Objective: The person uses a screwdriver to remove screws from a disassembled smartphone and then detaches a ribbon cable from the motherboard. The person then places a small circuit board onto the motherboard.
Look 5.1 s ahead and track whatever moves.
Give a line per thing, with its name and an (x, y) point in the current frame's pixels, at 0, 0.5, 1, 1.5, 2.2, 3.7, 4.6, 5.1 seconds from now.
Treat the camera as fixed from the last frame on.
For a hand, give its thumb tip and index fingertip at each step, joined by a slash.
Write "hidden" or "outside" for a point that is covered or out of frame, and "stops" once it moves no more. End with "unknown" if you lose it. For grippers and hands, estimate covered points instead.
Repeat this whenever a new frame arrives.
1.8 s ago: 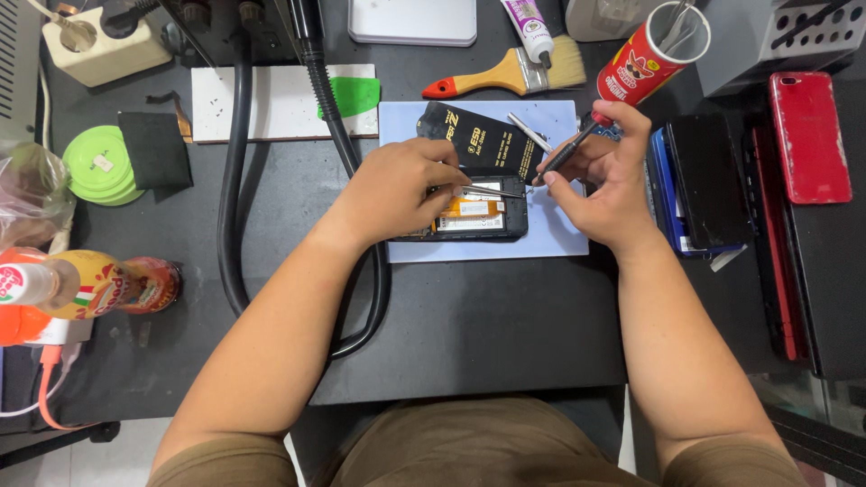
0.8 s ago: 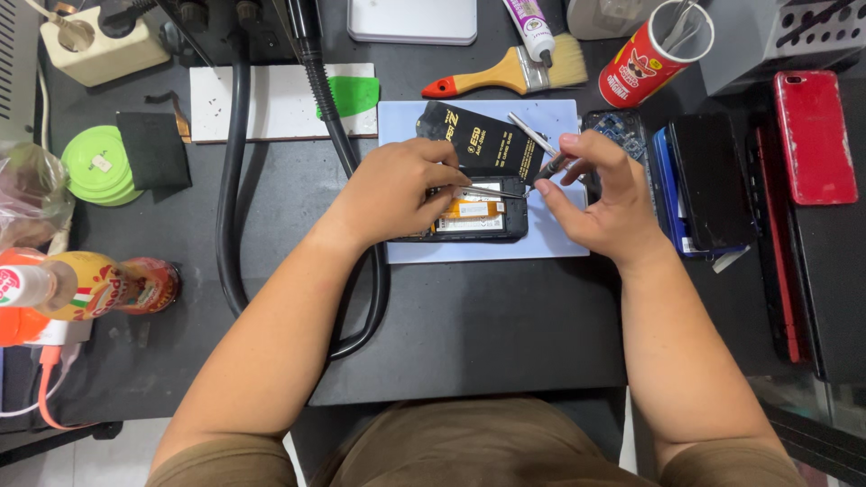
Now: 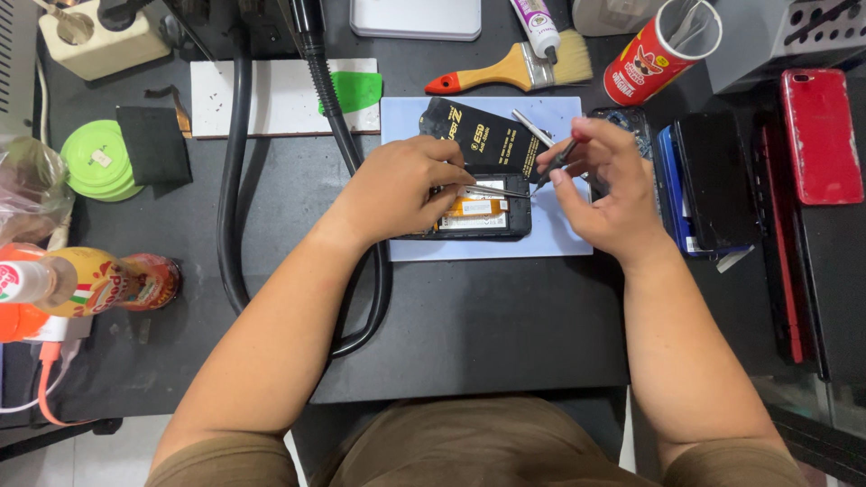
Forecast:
right hand: (554, 174)/(576, 122) (562, 168)/(592, 111) (560, 168)/(591, 112) (552, 170)/(582, 118) (550, 179)/(578, 142) (548, 179)/(573, 141) (534, 185)/(570, 150) (537, 186)/(571, 150)

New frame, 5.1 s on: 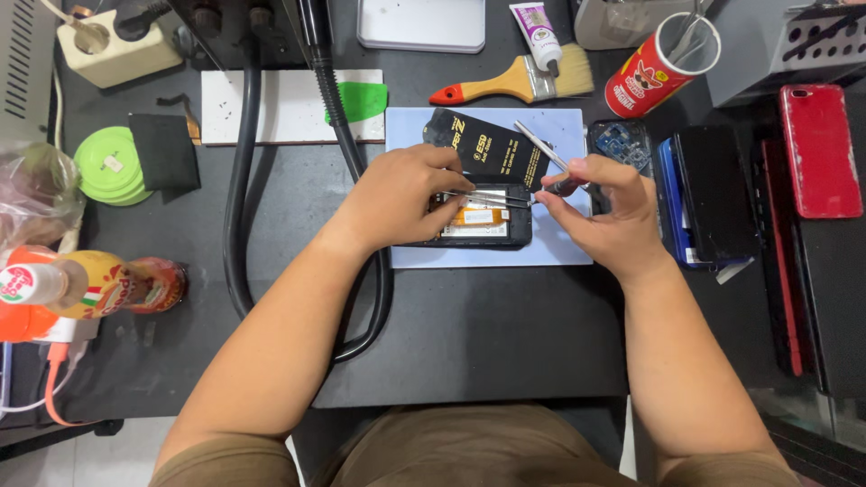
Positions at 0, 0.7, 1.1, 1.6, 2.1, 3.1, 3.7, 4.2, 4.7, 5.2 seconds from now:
precision screwdriver with red cap: (559, 187) (558, 186) (550, 185) (578, 170) (560, 165) (565, 161) (570, 154) (546, 170) (552, 170) (557, 164)
metal tweezers: (483, 198) (484, 197) (484, 198) (482, 196) (486, 159) (509, 194) (500, 180) (509, 185) stops
left hand: (458, 203)/(464, 192) (459, 202)/(465, 191) (460, 204)/(465, 193) (456, 200)/(462, 191) (486, 191)/(469, 161) (488, 209)/(483, 195) (487, 195)/(484, 190) (501, 202)/(495, 204) (501, 202)/(497, 199) (501, 201)/(512, 187)
right hand: (540, 199)/(573, 164) (537, 199)/(569, 165) (540, 204)/(565, 166) (566, 180)/(613, 145) (546, 175)/(608, 129) (538, 179)/(600, 132) (547, 173)/(545, 173) (509, 206)/(509, 189) (510, 202)/(514, 184) (517, 193)/(522, 179)

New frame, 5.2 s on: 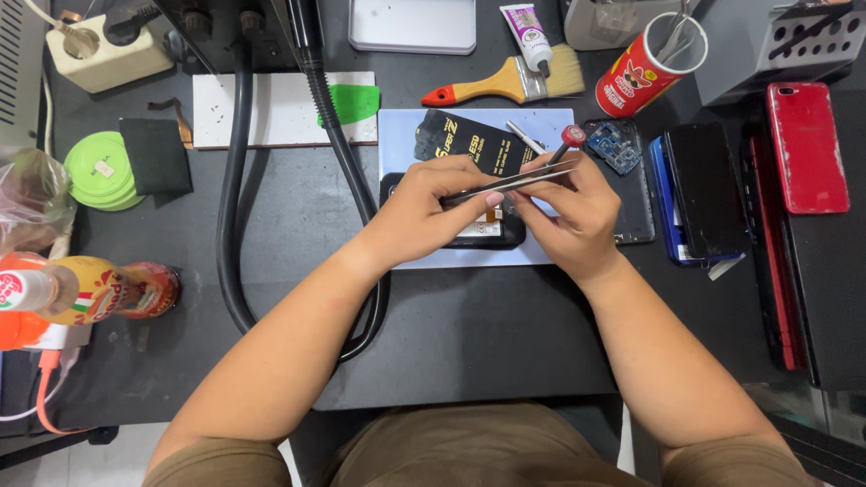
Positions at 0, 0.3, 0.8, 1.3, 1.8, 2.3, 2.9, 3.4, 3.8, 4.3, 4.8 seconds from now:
precision screwdriver with red cap: (552, 162) (571, 157) (600, 152) (596, 154) (595, 155) (605, 149) (580, 149) (571, 161) (586, 150) (555, 174) (545, 183)
metal tweezers: (506, 183) (500, 176) (492, 178) (492, 182) (490, 185) (479, 183) (480, 183) (480, 185) (474, 200) (468, 210) (465, 212)
left hand: (496, 201)/(507, 186) (487, 192)/(494, 180) (480, 189)/(477, 182) (479, 193)/(474, 186) (478, 194)/(473, 189) (468, 189)/(462, 185) (463, 188)/(461, 186) (465, 189)/(460, 186) (457, 200)/(454, 197) (453, 213)/(447, 206) (450, 214)/(444, 207)
right hand: (512, 192)/(517, 178) (526, 184)/(536, 172) (552, 175)/(565, 166) (550, 178)/(562, 168) (550, 183)/(560, 171) (580, 172)/(572, 164) (540, 195)/(545, 168) (542, 194)/(543, 179) (566, 173)/(623, 138) (541, 196)/(582, 139) (533, 201)/(569, 152)

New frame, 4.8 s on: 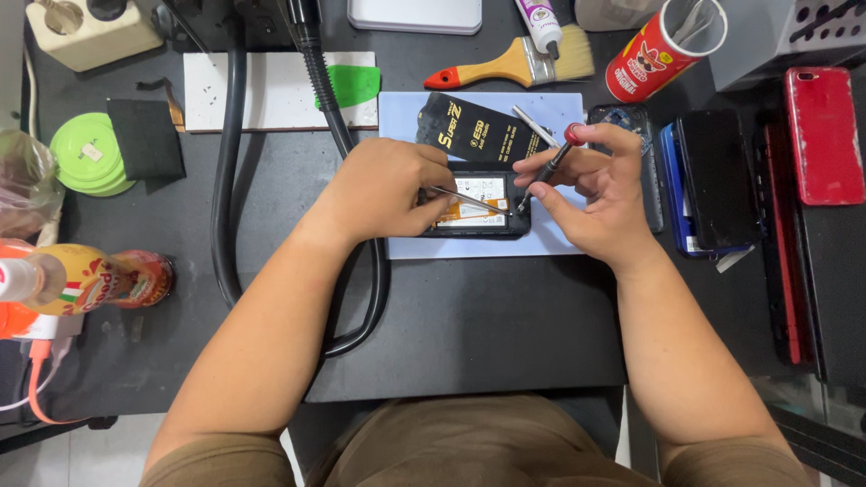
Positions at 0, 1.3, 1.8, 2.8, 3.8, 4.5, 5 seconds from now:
precision screwdriver with red cap: (548, 169) (541, 173) (542, 172) (538, 176) (539, 176) (599, 147) (576, 183)
right hand: (535, 189)/(575, 137) (530, 193)/(565, 142) (531, 192)/(568, 140) (527, 196)/(562, 146) (527, 195)/(563, 146) (569, 162)/(646, 116) (557, 199)/(617, 156)

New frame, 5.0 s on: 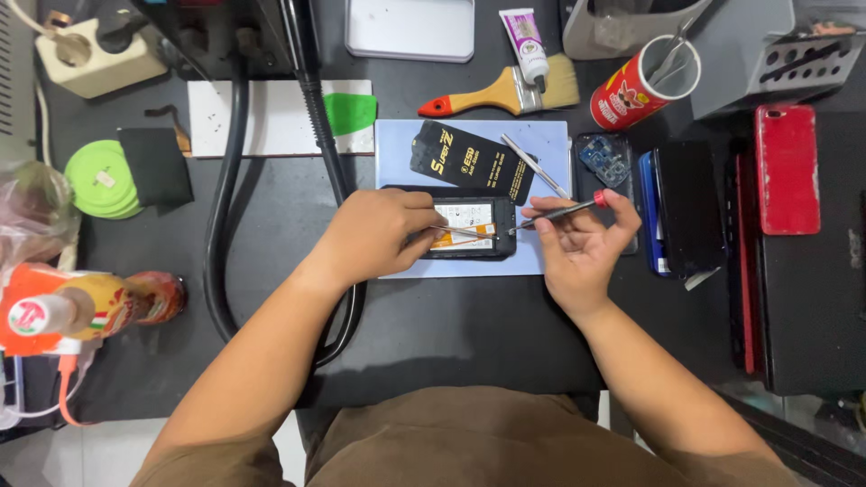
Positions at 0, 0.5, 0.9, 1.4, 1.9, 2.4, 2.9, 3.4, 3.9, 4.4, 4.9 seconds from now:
precision screwdriver with red cap: (559, 212) (552, 217) (547, 222) (525, 234) (517, 232) (521, 233) (524, 237) (514, 241) (515, 236) (579, 176) (533, 201)
metal tweezers: (455, 231) (453, 229) (454, 228) (452, 229) (452, 229) (447, 231) (447, 231) (451, 230) (453, 230) (421, 205) (466, 203)
left hand: (436, 235)/(436, 228) (436, 232)/(434, 225) (437, 234)/(434, 225) (438, 234)/(432, 224) (437, 235)/(431, 225) (439, 244)/(426, 229) (441, 241)/(434, 219) (444, 241)/(438, 220) (445, 242)/(439, 219) (433, 222)/(426, 191) (477, 228)/(475, 217)
right hand: (542, 224)/(596, 192) (536, 228)/(590, 196) (530, 233)/(579, 208) (515, 239)/(550, 225) (511, 236)/(540, 223) (526, 239)/(556, 229) (514, 238)/(548, 229) (510, 252)/(536, 238) (506, 250)/(527, 225) (564, 189)/(628, 142) (509, 222)/(568, 175)

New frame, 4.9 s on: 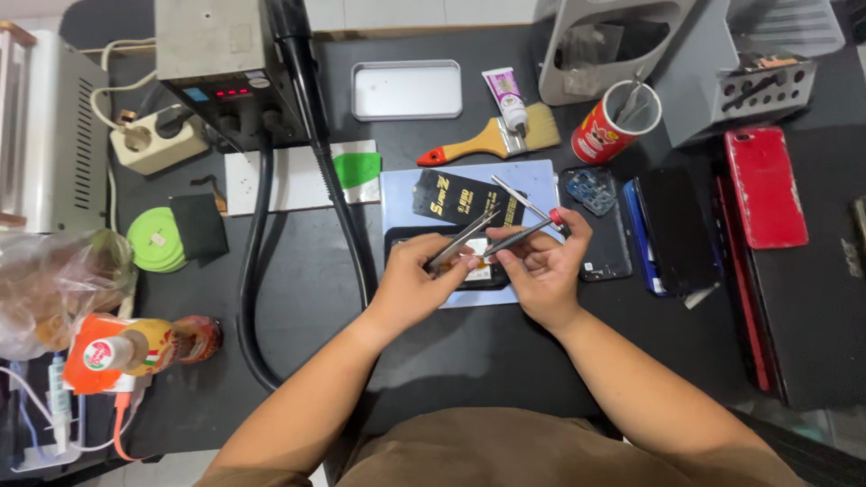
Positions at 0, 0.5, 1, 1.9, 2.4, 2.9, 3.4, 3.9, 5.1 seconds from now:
precision screwdriver with red cap: (521, 235) (518, 238) (532, 244) (529, 253) (539, 247) (553, 244) (548, 245) (552, 242) (539, 214)
metal tweezers: (460, 241) (457, 237) (459, 240) (469, 250) (473, 243) (458, 258) (458, 261) (459, 253) (462, 246)
left hand: (471, 262)/(469, 253) (462, 255)/(461, 252) (463, 258)/(460, 260) (474, 268)/(481, 256) (461, 259)/(470, 248) (445, 265)/(447, 264) (445, 266)/(448, 266) (441, 259)/(444, 258) (442, 254)/(441, 250)
right hand: (502, 256)/(549, 211) (503, 255)/(553, 211) (495, 258)/(492, 250) (482, 265)/(487, 256) (496, 256)/(500, 248) (514, 251)/(519, 245) (511, 251)/(515, 246) (533, 256)/(522, 244) (525, 230)/(573, 194)

